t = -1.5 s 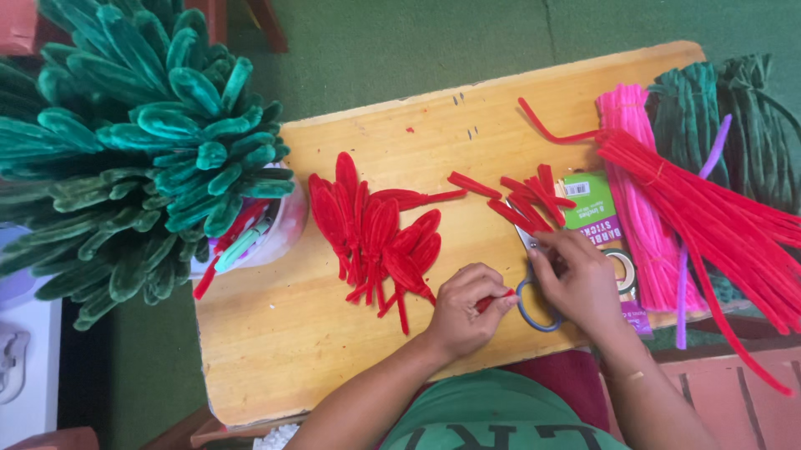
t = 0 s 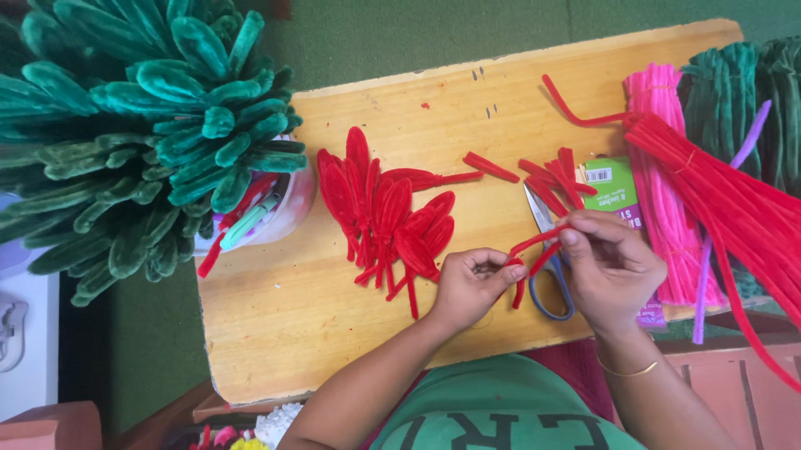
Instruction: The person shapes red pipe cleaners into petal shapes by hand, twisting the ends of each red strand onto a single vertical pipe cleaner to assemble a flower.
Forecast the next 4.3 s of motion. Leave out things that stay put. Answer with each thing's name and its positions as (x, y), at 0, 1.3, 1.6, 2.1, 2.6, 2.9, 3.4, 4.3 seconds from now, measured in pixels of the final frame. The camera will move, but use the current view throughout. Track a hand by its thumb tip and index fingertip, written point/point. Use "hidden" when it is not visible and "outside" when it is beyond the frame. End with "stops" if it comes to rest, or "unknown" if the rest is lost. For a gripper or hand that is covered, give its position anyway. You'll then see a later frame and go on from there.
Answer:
red pipe cleaner petal: (516, 265) (514, 274) (518, 277) (513, 260) (510, 234) (509, 235) (518, 243) (444, 206)
long red pipe cleaner: (730, 285) (730, 285) (732, 294) (737, 310) (569, 337) (574, 341) (575, 343) (593, 244)
left hand: (524, 271)/(520, 265) (525, 272)/(521, 275) (525, 267)/(516, 273) (521, 238)/(512, 241) (505, 212)/(495, 216) (505, 213)/(495, 218) (522, 226)/(507, 221) (445, 189)/(437, 181)
right hand: (565, 229)/(576, 221) (629, 239)/(619, 232) (695, 199)/(691, 188) (713, 241)/(709, 216) (547, 322)/(535, 307) (552, 323)/(538, 306) (542, 300)/(534, 279) (694, 263)/(723, 249)

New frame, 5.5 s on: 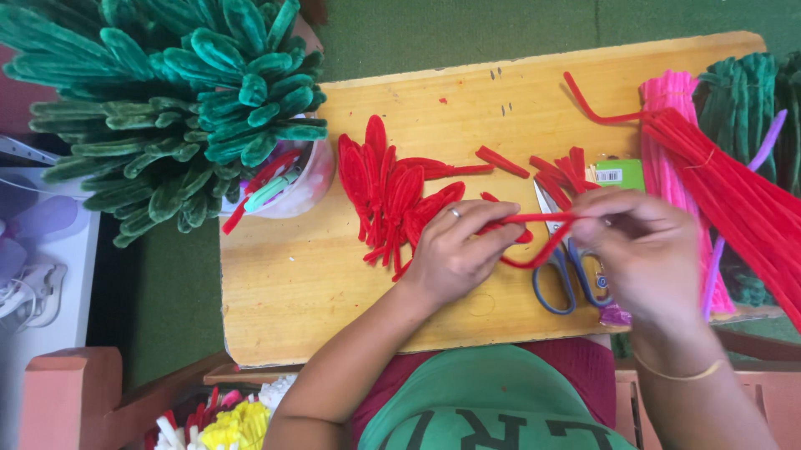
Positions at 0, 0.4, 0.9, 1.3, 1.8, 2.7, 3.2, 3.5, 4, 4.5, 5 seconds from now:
red pipe cleaner petal: (511, 230) (511, 246) (508, 251) (516, 253) (562, 237) (546, 286) (535, 291) (525, 307) (518, 339) (532, 277) (540, 290)
long red pipe cleaner: (557, 225) (596, 239) (615, 233) (627, 226) (624, 200) (606, 175) (593, 174) (601, 251) (604, 311) (545, 274) (543, 253)
left hand: (514, 234)/(518, 227) (497, 239)/(508, 225) (515, 249)/(521, 241) (498, 253)/(522, 226) (554, 259)/(551, 228) (559, 263)/(561, 255) (545, 263)/(549, 254) (544, 282)/(545, 275) (554, 319)/(548, 319) (537, 285)/(525, 278) (541, 302)/(528, 298)
right hand: (571, 225)/(579, 209) (685, 237)/(692, 221) (730, 227)/(741, 210) (774, 195)/(779, 179) (703, 146)/(729, 156) (693, 170)/(687, 92) (547, 239)/(557, 241) (564, 286)/(560, 271) (576, 306)/(558, 299) (546, 277)/(540, 284) (537, 296)/(555, 295)

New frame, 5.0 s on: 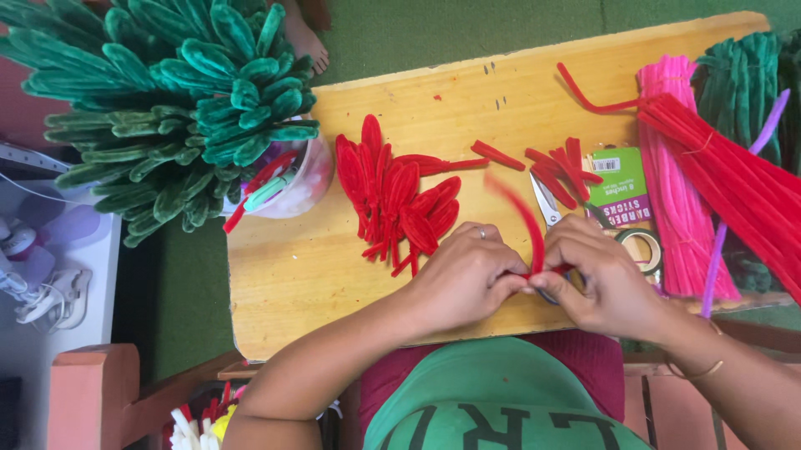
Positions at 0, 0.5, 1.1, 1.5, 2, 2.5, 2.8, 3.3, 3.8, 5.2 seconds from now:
red pipe cleaner petal: (532, 278) (543, 266) (517, 260) (517, 268) (522, 299) (515, 234) (497, 230) (495, 228) (495, 227) (500, 224)
long red pipe cleaner: (534, 240) (490, 202) (528, 253) (519, 313) (525, 334) hidden hidden hidden hidden hidden
left hand: (534, 289)/(521, 285) (545, 264)/(548, 238) (536, 254)/(534, 254) (536, 268)/(526, 232) (551, 281)/(537, 196) (528, 239)/(532, 224) (520, 235)/(508, 206) (523, 236)/(507, 201) (535, 240)/(513, 199) (518, 240)/(502, 189)
right hand: (528, 283)/(547, 281) (541, 257)/(555, 261) (532, 267)/(544, 261) (567, 268)/(550, 249) (536, 267)/(524, 268) (543, 236)/(550, 221) (529, 250)/(533, 237) (521, 256)/(525, 234) (523, 252)/(525, 241) (521, 256)/(529, 245)

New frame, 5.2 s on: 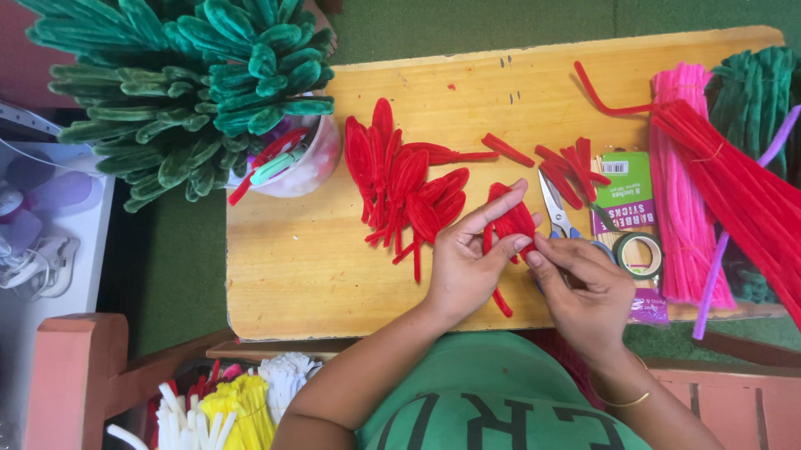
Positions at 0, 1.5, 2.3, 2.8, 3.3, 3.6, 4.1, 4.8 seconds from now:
red pipe cleaner petal: (511, 220) (514, 223) (511, 231) (513, 228) (518, 231) (506, 240) (503, 254) (491, 286)
left hand: (528, 237)/(516, 185) (533, 239)/(525, 185) (487, 224)/(494, 191) (509, 249)/(491, 183) (506, 247)/(502, 194) (524, 251)/(511, 205) (489, 252)/(498, 223) (489, 258)/(506, 252)
right hand: (528, 254)/(537, 244) (529, 258)/(539, 247) (536, 250)/(543, 243) (541, 252)/(547, 239) (540, 255)/(549, 235) (536, 252)/(541, 243) (536, 249)/(534, 244) (529, 263)/(522, 259)

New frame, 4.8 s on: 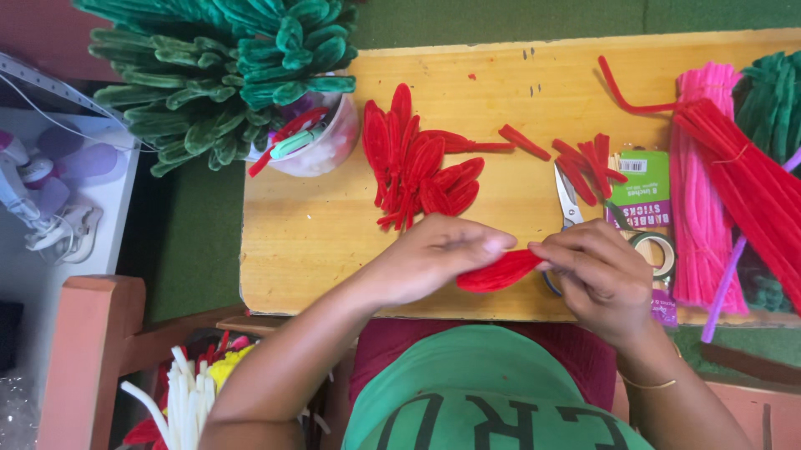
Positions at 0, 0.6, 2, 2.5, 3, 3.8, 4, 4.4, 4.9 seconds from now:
red pipe cleaner petal: (499, 271) (489, 269) (523, 266) (540, 306) (497, 264) (543, 288) (516, 277) (525, 313) (524, 302)
left hand: (500, 241)/(517, 239) (512, 260)/(510, 276) (518, 276)/(525, 283) (530, 310)/(530, 315) (516, 265)/(525, 274) (536, 282)/(530, 283) (548, 282)/(553, 295) (559, 297)/(567, 309) (555, 304)/(551, 327)
right hand: (539, 252)/(533, 247) (528, 259)/(514, 252) (510, 267)/(519, 268) (534, 289)/(537, 294) (541, 268)/(537, 273) (538, 273)/(536, 282) (552, 274)/(551, 277) (561, 295)/(573, 296) (577, 329)/(564, 308)

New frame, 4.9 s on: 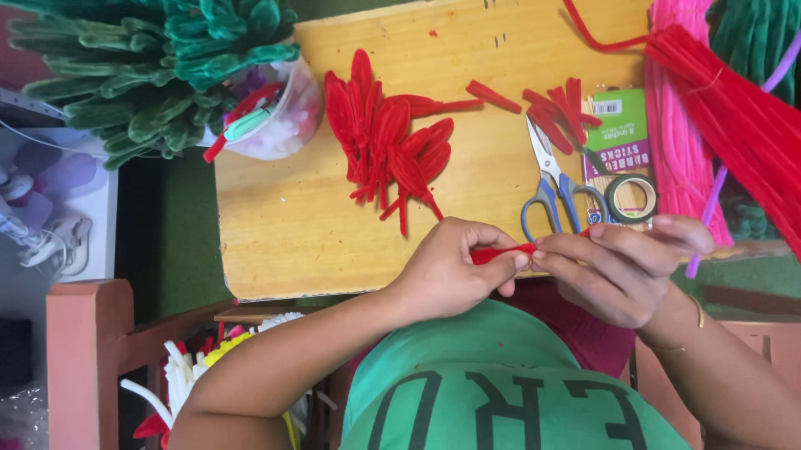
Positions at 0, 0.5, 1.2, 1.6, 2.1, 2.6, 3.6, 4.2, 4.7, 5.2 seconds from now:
red pipe cleaner petal: (494, 255) (523, 253) (542, 161) (522, 188) (503, 190) (512, 197) (388, 138) stops
short red pipe cleaner piece: hidden hidden hidden (571, 101) (571, 101) (571, 101) (573, 104) (513, 211) (493, 221) (485, 197)
left hand: (527, 254)/(524, 278) (511, 261)/(496, 270) (541, 205)/(515, 156) (519, 212)/(513, 212) (494, 223)/(503, 211) (505, 226)/(495, 206) (390, 166)/(363, 146) (524, 240)/(515, 219) (501, 228)/(499, 215) (491, 206)/(497, 193)
right hand: (547, 275)/(534, 256) (529, 243)/(553, 261) (544, 203)/(569, 207) (532, 220)/(538, 166) (494, 239)/(497, 175) (504, 189)/(505, 184) (575, 132)/(587, 119) (528, 214)/(538, 199) (513, 222)/(494, 202) (609, 127)/(606, 127)

